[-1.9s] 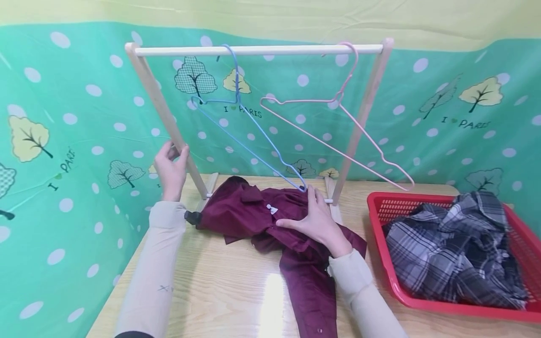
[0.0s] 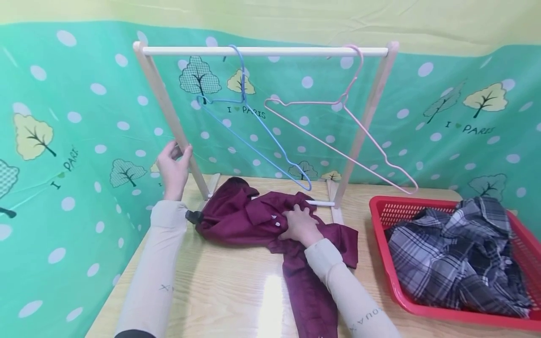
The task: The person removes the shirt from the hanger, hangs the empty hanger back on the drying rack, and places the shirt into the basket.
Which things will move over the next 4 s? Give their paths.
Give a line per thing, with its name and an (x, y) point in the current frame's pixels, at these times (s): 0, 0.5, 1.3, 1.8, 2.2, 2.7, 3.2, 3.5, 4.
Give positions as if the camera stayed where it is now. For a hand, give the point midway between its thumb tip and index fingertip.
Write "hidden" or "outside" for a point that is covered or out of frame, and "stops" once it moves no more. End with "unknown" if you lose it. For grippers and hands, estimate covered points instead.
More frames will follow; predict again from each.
maroon shirt: (283, 230) (285, 232) (284, 233) (292, 231) (301, 230) (308, 227) (320, 223) (331, 220) (358, 225)
right hand: (277, 228) (281, 230) (283, 222) (295, 208) (307, 201) (321, 192) (343, 189) (357, 188) (390, 190)

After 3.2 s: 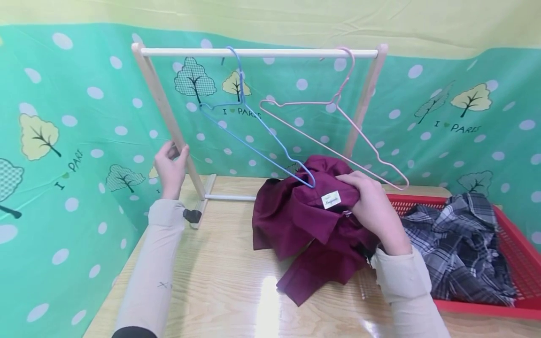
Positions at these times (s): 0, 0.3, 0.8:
maroon shirt: (317, 221) (328, 217) (352, 220)
right hand: (339, 188) (352, 186) (383, 188)

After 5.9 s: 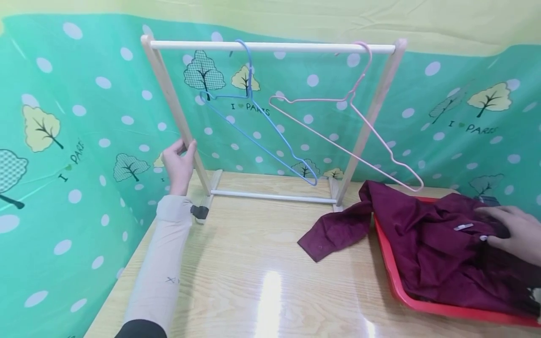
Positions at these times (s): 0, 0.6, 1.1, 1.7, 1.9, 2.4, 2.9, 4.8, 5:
maroon shirt: (440, 244) (441, 246) (441, 246) (441, 246) (441, 245) (441, 244) (440, 241) (458, 241) (456, 248)
right hand: (486, 225) (434, 209) (394, 197) (366, 197) (364, 199) (371, 202) (406, 188) (495, 189) (476, 210)

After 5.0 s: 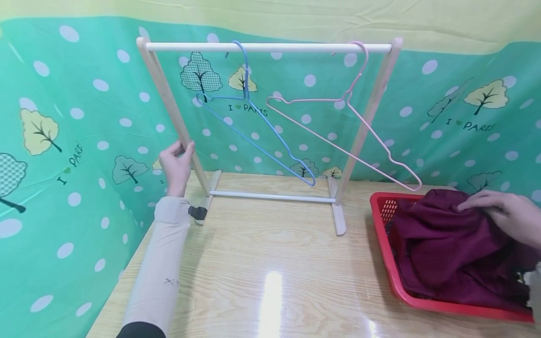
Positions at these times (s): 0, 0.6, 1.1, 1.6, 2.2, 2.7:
left hand: (186, 139) (186, 139) (185, 139) (187, 138) (176, 137) (169, 144)
right hand: (474, 208) (441, 232) (431, 237) (439, 224) (441, 204) (429, 198)

